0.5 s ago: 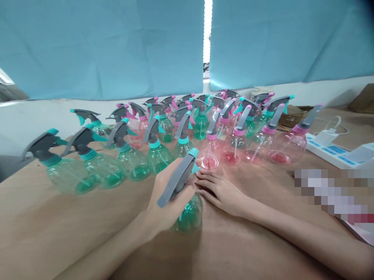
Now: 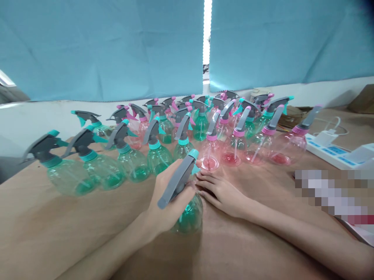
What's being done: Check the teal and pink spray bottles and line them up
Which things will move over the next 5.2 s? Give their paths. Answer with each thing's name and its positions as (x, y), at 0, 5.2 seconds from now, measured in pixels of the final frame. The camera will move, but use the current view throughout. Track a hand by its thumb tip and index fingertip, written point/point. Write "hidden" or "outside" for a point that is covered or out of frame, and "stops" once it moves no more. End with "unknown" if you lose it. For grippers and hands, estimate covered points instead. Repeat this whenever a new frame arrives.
left hand: (191, 182)/(186, 186) (193, 183)/(195, 182)

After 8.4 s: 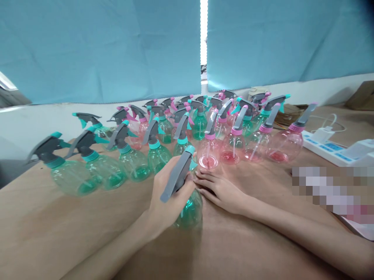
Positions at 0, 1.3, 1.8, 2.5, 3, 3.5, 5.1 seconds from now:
teal spray bottle with grey trigger head: (186, 198) (92, 243) outside (30, 195) (32, 192) (30, 183) (30, 183)
teal spray bottle with grey trigger head: (66, 170) (66, 170) (66, 170) (67, 184) (72, 183) (51, 220) (166, 200)
left hand: (190, 175)/(193, 169) (91, 248)/(94, 222) outside (22, 192)/(18, 186) (28, 193)/(17, 188) outside (171, 178)/(178, 158)
right hand: (200, 191)/(192, 184) (143, 201)/(142, 197) (50, 203)/(58, 185) (47, 192)/(70, 166) (52, 198)/(75, 170) (31, 243)/(60, 202) (191, 191)/(184, 191)

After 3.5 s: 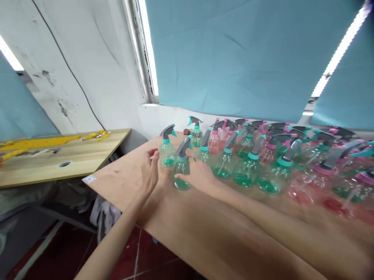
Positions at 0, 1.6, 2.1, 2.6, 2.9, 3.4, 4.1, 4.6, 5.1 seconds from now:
teal spray bottle with grey trigger head: (182, 168) (278, 195) (276, 195) (279, 195) (276, 195) (277, 194) (276, 194) stops
left hand: (157, 152)/(159, 150) (288, 180)/(298, 167) (284, 181)/(295, 170) (284, 181)/(295, 177) (283, 181)/(289, 180) (287, 181)/(298, 168) (285, 181)/(294, 171) (286, 182)/(296, 169) (282, 182)/(293, 173)
right hand: (177, 175)/(186, 160) (281, 205)/(269, 201) (279, 205)/(266, 198) (279, 205)/(266, 198) (278, 207)/(265, 199) (280, 207)/(267, 199) stops

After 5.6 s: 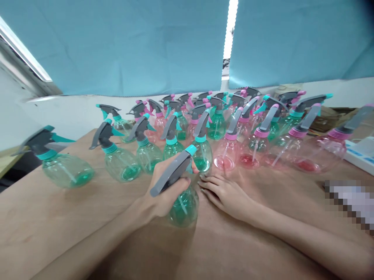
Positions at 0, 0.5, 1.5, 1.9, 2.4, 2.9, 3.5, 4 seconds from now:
left hand: (188, 178)/(192, 176) (188, 178)/(199, 165) (187, 179)/(199, 156) (188, 177)/(197, 153) (188, 177)/(198, 161) (188, 176)/(193, 170) (188, 175)/(196, 159) (188, 176)/(198, 157)

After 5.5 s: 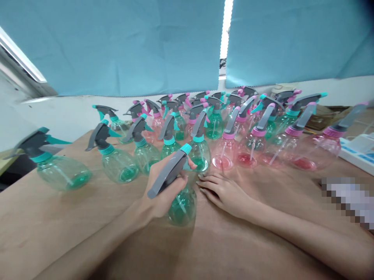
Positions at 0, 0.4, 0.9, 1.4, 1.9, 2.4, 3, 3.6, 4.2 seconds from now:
left hand: (185, 177)/(193, 167) (183, 179)/(188, 176) (187, 176)/(195, 158) (187, 175)/(195, 158) (187, 175)/(195, 157) (187, 175)/(195, 160) (185, 177)/(190, 172) (185, 173)/(195, 158) (187, 170)/(193, 153)

